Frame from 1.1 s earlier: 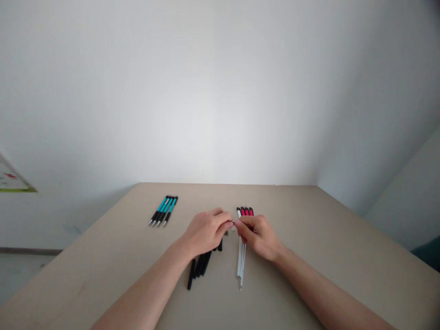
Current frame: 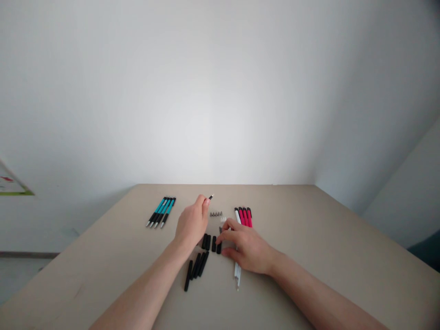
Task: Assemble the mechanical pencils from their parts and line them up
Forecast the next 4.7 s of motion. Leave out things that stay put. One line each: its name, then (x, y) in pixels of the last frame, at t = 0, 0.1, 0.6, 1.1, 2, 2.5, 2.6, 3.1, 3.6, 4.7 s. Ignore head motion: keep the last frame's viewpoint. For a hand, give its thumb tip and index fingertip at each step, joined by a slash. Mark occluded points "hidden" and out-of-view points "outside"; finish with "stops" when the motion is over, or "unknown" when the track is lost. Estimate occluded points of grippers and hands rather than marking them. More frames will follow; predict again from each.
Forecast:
pink mechanical pencil: (209, 198) (201, 201) (212, 202) (213, 202) (218, 218) stops
black rubber grip: (219, 247) (219, 248) (220, 251) (221, 251) (233, 215) (234, 216) (234, 215) (239, 210) (234, 214) (249, 214)
left hand: (206, 201)/(205, 208) (200, 203)/(198, 210) (210, 204)/(210, 211) (212, 204)/(210, 216) (226, 217)/(231, 209) (227, 218)/(226, 220) (227, 218)/(225, 222) (226, 219)/(224, 226) (227, 222)/(224, 227) (227, 222)/(221, 229)
right hand: (226, 252)/(217, 245) (226, 253)/(219, 246) (226, 260)/(220, 251) (224, 257)/(220, 250) (238, 224)/(235, 204) (242, 222)/(238, 201) (242, 219)/(239, 201) (246, 213)/(245, 198) (243, 216)/(240, 202) (243, 214)/(235, 213)

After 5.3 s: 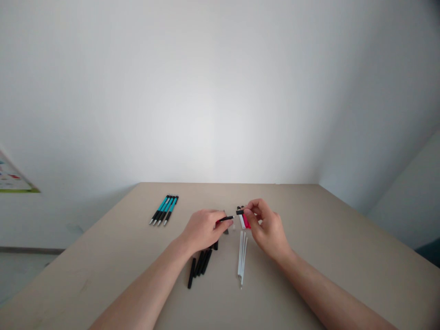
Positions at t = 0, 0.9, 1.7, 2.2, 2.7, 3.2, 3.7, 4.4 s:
pink mechanical pencil: (221, 219) (221, 221) (222, 222) (223, 225) (225, 225) (223, 217) (220, 212) (207, 208)
black rubber grip: (240, 212) (231, 219) (231, 221) (229, 224) (229, 226) (228, 216) (223, 211) (211, 204)
left hand: (231, 221)/(223, 229) (232, 225)/(225, 227) (228, 225)/(229, 224) (228, 229)/(231, 219) (230, 231)/(231, 222) (229, 219)/(227, 222) (223, 214)/(222, 220) (213, 212)/(211, 211)
right hand: (247, 209)/(248, 213) (238, 217)/(240, 218) (236, 222)/(233, 224) (234, 222)/(237, 232) (233, 219)/(241, 237) (239, 212)/(241, 234) (239, 228)/(232, 224) (237, 226)/(233, 226)

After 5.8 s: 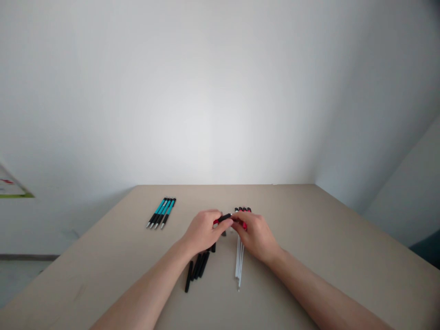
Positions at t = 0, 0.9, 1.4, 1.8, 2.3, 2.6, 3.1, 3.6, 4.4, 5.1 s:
pink mechanical pencil: (217, 221) (218, 224) (220, 224) (218, 222) (220, 223) (220, 222) (223, 219) (223, 219) (223, 208) (221, 208)
black rubber grip: (224, 217) (225, 221) (226, 222) (224, 221) (225, 222) (227, 222) (230, 221) (230, 220) (235, 212) (234, 211)
left hand: (231, 220)/(218, 230) (232, 223)/(223, 231) (228, 225)/(232, 224) (226, 223)/(230, 222) (228, 224)/(229, 225) (228, 225)/(228, 224) (227, 218)/(227, 224) (227, 220)/(228, 223) (210, 199)/(207, 210) (210, 198)/(207, 208)
right hand: (233, 222)/(231, 224) (234, 220)/(233, 220) (234, 218)/(239, 232) (235, 222)/(234, 225) (234, 222)/(234, 231) (235, 222)/(237, 236) (235, 219)/(240, 233) (236, 218)/(241, 233) (245, 211)/(251, 229) (243, 213)/(248, 226)

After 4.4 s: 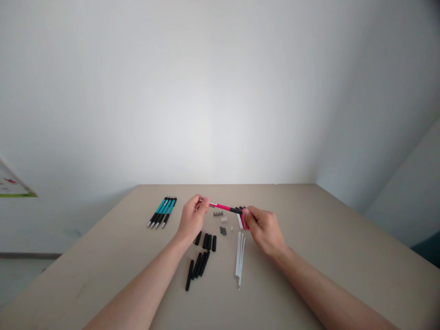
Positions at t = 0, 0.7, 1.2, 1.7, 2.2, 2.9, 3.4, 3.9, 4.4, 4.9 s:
pink mechanical pencil: (222, 207) (221, 208) (222, 208) (222, 208) (223, 207) (218, 225) stops
black rubber grip: (234, 211) (233, 210) (237, 210) (235, 210) (236, 211) (220, 239) (220, 243) (222, 237) stops
left hand: (209, 199)/(207, 210) (209, 198)/(207, 207) (209, 198)/(210, 206) (213, 200)/(212, 202) (210, 201)/(208, 198) (216, 202)/(213, 195) (219, 204)/(216, 200) (221, 206)/(219, 197) stops
right hand: (244, 210)/(250, 228) (242, 212)/(247, 225) (247, 208)/(251, 230) (245, 210)/(253, 228) (246, 208)/(251, 231) (218, 248)/(218, 260) (218, 254)/(220, 267) (218, 248)/(222, 261) stops

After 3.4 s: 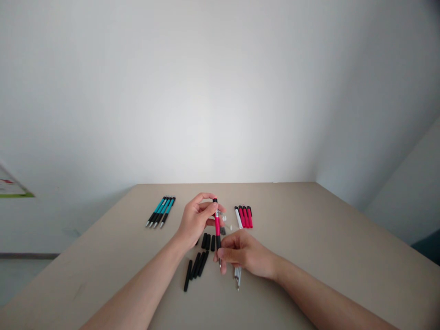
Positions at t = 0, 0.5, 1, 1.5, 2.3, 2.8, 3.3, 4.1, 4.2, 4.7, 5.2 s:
pink mechanical pencil: (217, 228) (220, 225) (219, 227) (219, 226) (188, 201) (177, 196) (177, 202) (176, 202) (176, 202) (172, 211) (172, 211)
black rubber grip: (219, 243) (221, 237) (220, 240) (221, 239) (190, 215) hidden hidden hidden hidden hidden hidden
silver pencil tip: (220, 263) (222, 258) (221, 260) (223, 259) (192, 223) hidden hidden hidden hidden hidden hidden
left hand: (217, 203)/(215, 199) (220, 206)/(218, 196) (222, 209)/(220, 196) (222, 208)/(219, 197) (192, 194)/(191, 193) (178, 199)/(174, 201) (177, 203)/(172, 206) (178, 203)/(173, 197) (178, 202)/(174, 194) (177, 203)/(177, 197) (177, 204)/(178, 197)
right hand: (216, 254)/(219, 267) (216, 248)/(221, 261) (217, 250)/(222, 262) (217, 250)/(224, 261) (224, 234)/(223, 246) (223, 234)/(223, 247) (223, 235)/(222, 248) (223, 235)/(223, 248) (223, 235)/(223, 248) (228, 228)/(227, 241) (255, 217)/(255, 221)

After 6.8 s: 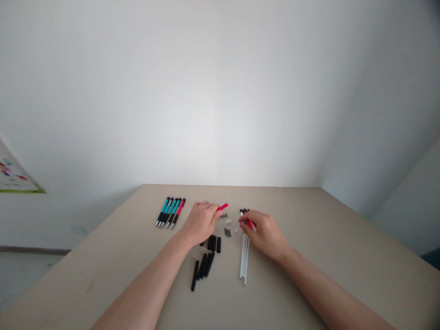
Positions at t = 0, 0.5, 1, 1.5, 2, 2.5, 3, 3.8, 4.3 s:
white lead tube: (246, 262) (246, 262) (246, 262) (249, 272) (258, 282) stops
pair of white lead tubes: (244, 257) (244, 257) (244, 257) (253, 270) (256, 274) (256, 275) (255, 274) (253, 270) (253, 270)
right hand: (244, 224)/(240, 226) (243, 228)/(238, 228) (251, 251)/(243, 256) (259, 259)/(249, 261) (253, 259)/(252, 262) (251, 258)/(252, 261) (250, 253)/(246, 255) (246, 253)/(239, 260) (242, 247)/(234, 253)

